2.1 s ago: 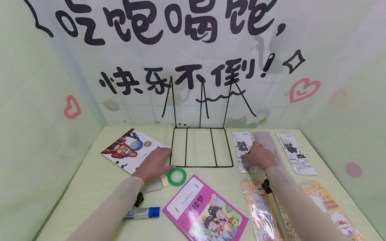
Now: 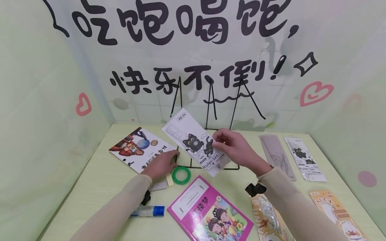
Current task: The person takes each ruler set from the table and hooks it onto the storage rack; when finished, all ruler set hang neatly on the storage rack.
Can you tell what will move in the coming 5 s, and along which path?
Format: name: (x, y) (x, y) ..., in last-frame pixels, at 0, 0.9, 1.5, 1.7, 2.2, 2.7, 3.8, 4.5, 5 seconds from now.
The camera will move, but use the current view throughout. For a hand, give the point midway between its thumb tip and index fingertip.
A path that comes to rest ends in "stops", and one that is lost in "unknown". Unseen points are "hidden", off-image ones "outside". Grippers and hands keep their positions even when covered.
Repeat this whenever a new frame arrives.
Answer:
white black-cat ruler set: (197, 142) (196, 145) (197, 150) (196, 146) (189, 119) (185, 109) (181, 113) stops
mauve translucent ruler set: (277, 157) (277, 157) (277, 157) (277, 157) (277, 157) (277, 157) (277, 157) (277, 156) (271, 147)
right hand: (214, 144) (214, 147) (211, 150) (209, 146) (201, 124) (194, 115) (284, 162) (281, 160) (276, 150)

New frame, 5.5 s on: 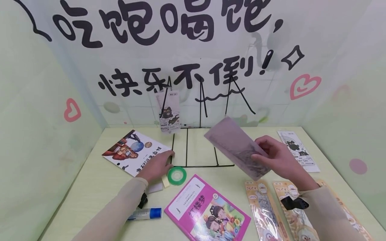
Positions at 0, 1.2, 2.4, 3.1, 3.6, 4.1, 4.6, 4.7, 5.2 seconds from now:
mauve translucent ruler set: (239, 148) (214, 120) (200, 106) stops
white black-cat ruler set: (297, 151) (297, 151) (297, 151) (297, 149) (282, 141) (282, 143) (287, 141) (286, 141) (278, 139)
right hand: (255, 152) (223, 126) (282, 142) (305, 160) (293, 143) (295, 151) (302, 151) (301, 150) (294, 148)

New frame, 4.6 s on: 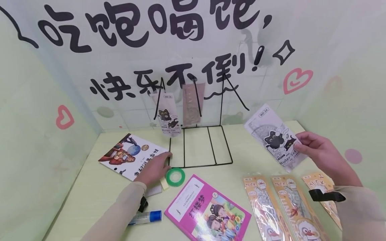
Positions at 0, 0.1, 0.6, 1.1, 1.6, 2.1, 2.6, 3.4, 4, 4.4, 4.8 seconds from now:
white black-cat ruler set: (276, 138) (275, 138) (269, 136) (248, 119) (228, 106) (221, 103) stops
orange duck ruler set: (264, 209) (264, 209) (264, 209) (264, 209) (264, 209) (264, 209) (264, 209) (260, 205) (231, 173) (189, 156) (179, 151)
right hand: (297, 145) (295, 144) (289, 143) (261, 127) (237, 116) (243, 133) (262, 182) (265, 190) (236, 158) (191, 142) (181, 136)

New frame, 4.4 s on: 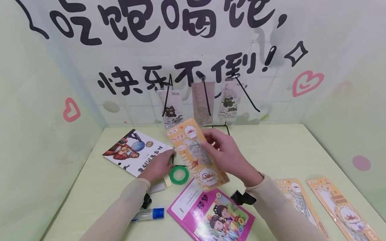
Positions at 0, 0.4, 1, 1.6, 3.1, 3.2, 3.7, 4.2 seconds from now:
orange duck ruler set: (197, 155) (187, 149) (183, 144) (174, 122) (171, 111) stops
orange duck ruler set: (300, 207) (300, 207) (300, 207) (300, 207) (300, 207) (303, 206) (293, 206) (255, 173)
right hand: (200, 141) (189, 134) (186, 129) (181, 109) (295, 197) (300, 204) (293, 199) (253, 163)

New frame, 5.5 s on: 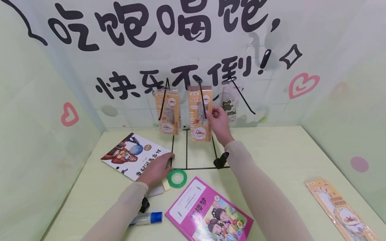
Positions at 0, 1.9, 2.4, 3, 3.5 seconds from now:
orange duck ruler set: (337, 211) hidden (293, 176) (275, 147) (269, 143)

